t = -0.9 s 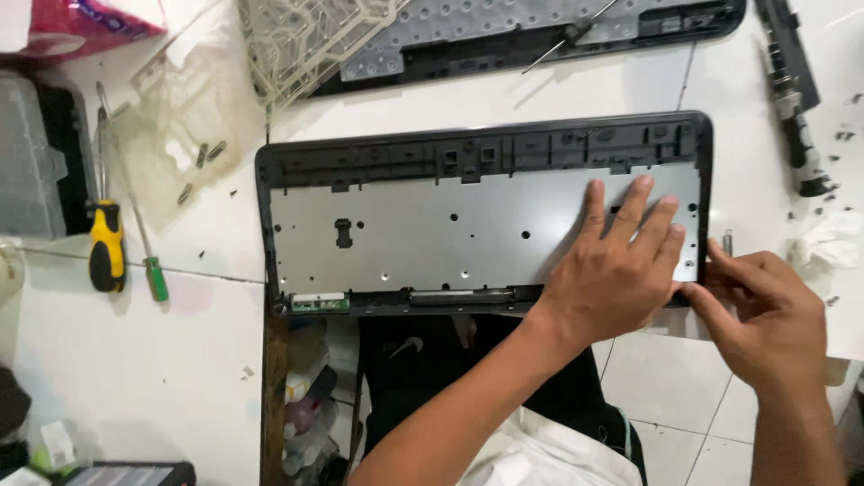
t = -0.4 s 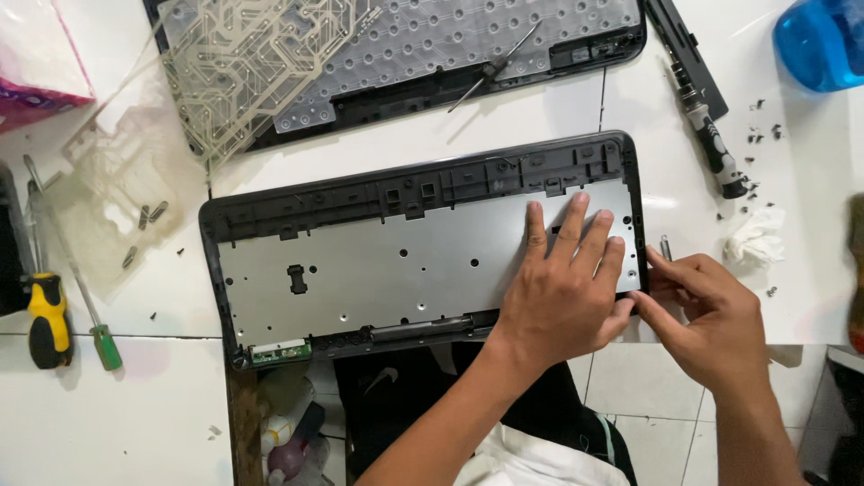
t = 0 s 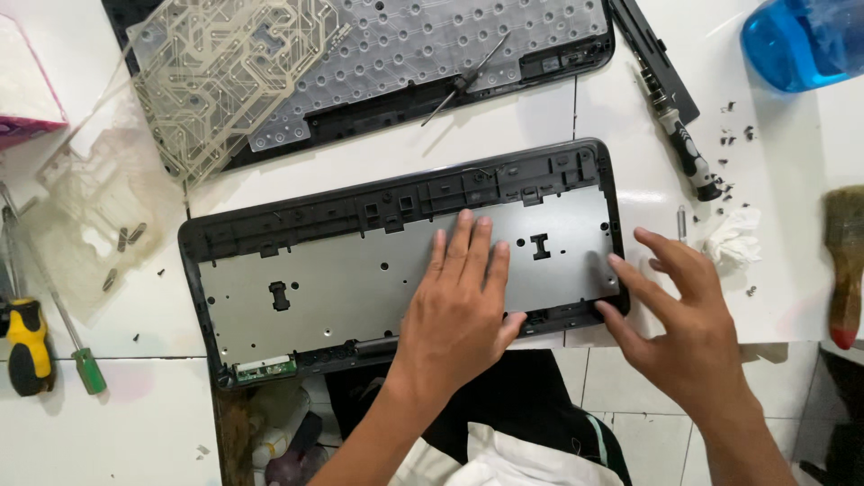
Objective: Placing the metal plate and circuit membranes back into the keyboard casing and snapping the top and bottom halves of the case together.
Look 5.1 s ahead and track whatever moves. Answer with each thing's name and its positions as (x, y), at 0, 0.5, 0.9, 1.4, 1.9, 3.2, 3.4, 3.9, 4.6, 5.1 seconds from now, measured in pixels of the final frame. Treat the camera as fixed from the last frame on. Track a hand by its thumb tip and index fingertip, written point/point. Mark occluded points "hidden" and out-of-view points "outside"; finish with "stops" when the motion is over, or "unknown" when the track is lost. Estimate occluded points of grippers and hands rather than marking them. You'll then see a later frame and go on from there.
black keyboard casing half with metal plate: (404, 265) (400, 270) (398, 269) (402, 272) (410, 269) (398, 274) (398, 283) (393, 283) (381, 281) (397, 272)
left hand: (522, 318)/(505, 244) (505, 308)/(512, 248) (541, 326)/(534, 248) (557, 309)/(547, 262) (560, 302)/(555, 263) (556, 290)/(545, 248) (555, 290)/(545, 246) (556, 289)/(544, 245) (552, 287)/(536, 244) (535, 300)/(511, 262)
right hand: (601, 303)/(610, 259) (566, 306)/(534, 255) (560, 308)/(537, 258) (612, 291)/(626, 250) (632, 287)/(625, 274) (594, 231)/(624, 264) (593, 225)/(623, 259) (582, 186)/(603, 198) (568, 188)/(596, 200) (567, 180)/(601, 201)

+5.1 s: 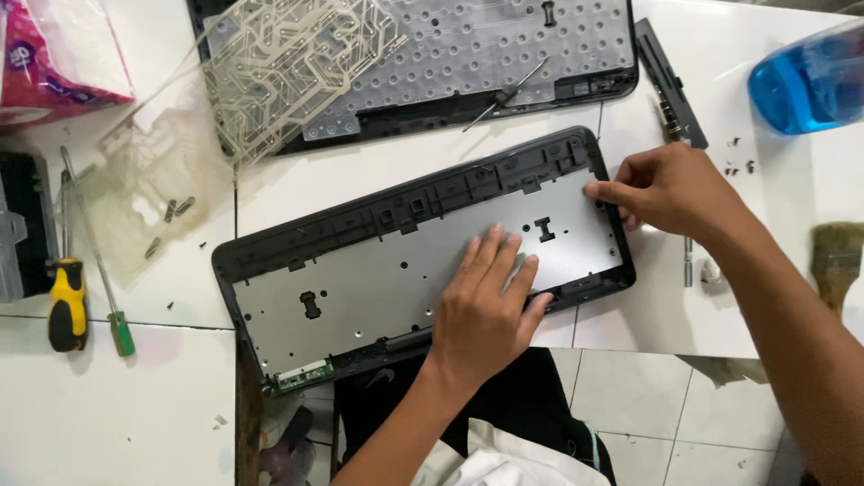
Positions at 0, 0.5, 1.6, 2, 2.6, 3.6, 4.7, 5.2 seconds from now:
black keyboard casing half with metal plate: (423, 262) (424, 263) (432, 252) (429, 254) (428, 253) (436, 249) (443, 243) (442, 244)
left hand: (551, 296)/(532, 260) (491, 302)/(463, 259) (402, 293)/(382, 266) (406, 294)/(378, 262) (423, 300)/(394, 266) (367, 344)/(358, 318) (275, 322)/(259, 316) (285, 322)/(242, 303)
right hand: (587, 190)/(615, 213) (591, 194)/(619, 217) (458, 287)/(470, 248) (427, 290)/(453, 266) (426, 273)/(457, 267) (504, 324)/(506, 281) (508, 313)/(510, 279) (503, 311)/(508, 279)

